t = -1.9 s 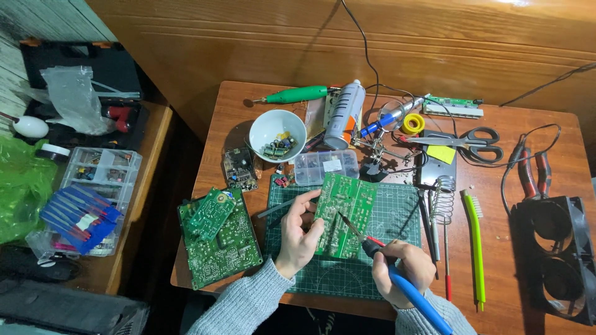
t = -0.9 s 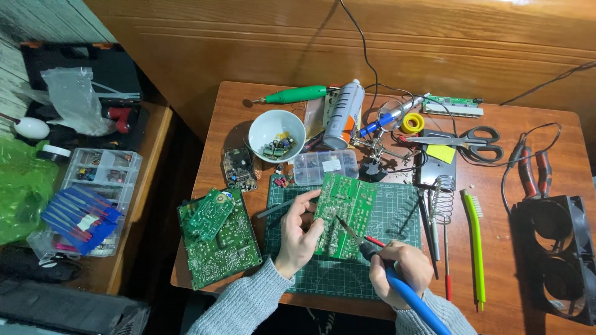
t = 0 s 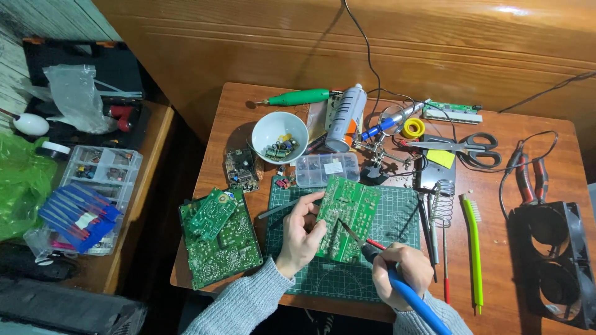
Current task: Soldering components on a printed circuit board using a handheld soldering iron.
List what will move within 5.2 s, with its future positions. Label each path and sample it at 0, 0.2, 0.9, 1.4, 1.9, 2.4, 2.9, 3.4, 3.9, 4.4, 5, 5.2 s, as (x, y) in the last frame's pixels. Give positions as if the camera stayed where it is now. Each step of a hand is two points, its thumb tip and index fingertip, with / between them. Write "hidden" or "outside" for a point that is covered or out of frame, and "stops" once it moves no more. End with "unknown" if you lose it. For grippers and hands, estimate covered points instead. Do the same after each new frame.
right hand: (377, 258)/(382, 267) (377, 263)/(380, 270) (379, 262)/(381, 264) (376, 258)/(381, 265) (377, 266)/(381, 268) (379, 255)/(381, 260) (379, 270)/(378, 262) (378, 262)/(379, 267) (378, 256)/(379, 260) (378, 260)/(378, 267) (379, 255)/(381, 262) (380, 252)/(381, 257)

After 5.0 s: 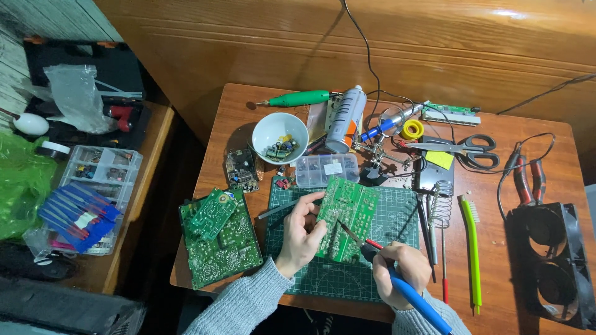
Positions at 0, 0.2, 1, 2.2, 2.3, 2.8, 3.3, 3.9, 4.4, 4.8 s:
right hand: (379, 255)/(380, 262) (379, 252)/(380, 258) (380, 253)/(381, 255) (380, 260)/(379, 267) (380, 256)/(382, 264) (378, 260)/(379, 268) stops

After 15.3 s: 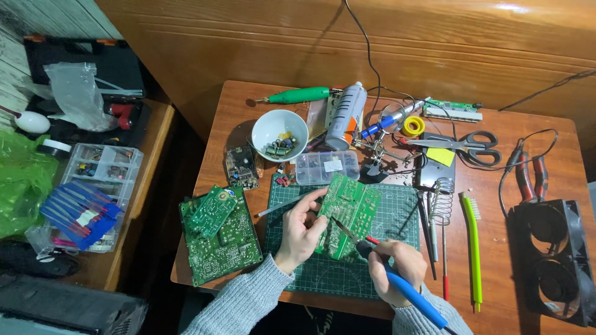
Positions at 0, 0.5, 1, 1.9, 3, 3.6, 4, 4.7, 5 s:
right hand: (374, 254)/(373, 257) (372, 254)/(373, 259) (371, 268)/(372, 261) (378, 260)/(380, 265) stops

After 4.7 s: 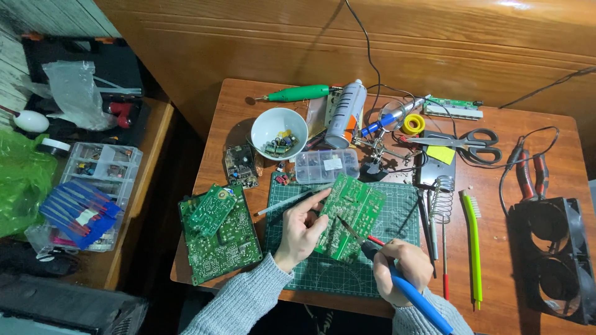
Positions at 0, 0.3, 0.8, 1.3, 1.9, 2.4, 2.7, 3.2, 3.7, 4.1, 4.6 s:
left hand: (325, 217)/(329, 190) (325, 217)/(329, 190) (325, 217)/(329, 190) (325, 216)/(329, 189) (325, 217)/(329, 190) (325, 217)/(329, 190) (325, 217)/(329, 190) (325, 216)/(328, 190) (322, 210)/(328, 190) (318, 207)/(326, 190) (317, 206)/(327, 191)
right hand: (379, 255)/(380, 261) (380, 254)/(381, 261) (379, 254)/(381, 260) (378, 254)/(379, 260) (380, 256)/(380, 259) (379, 253)/(380, 261) (379, 254)/(381, 259) (383, 257)/(382, 261) (384, 257)/(384, 262) (390, 250)/(391, 254) (377, 255)/(377, 258)

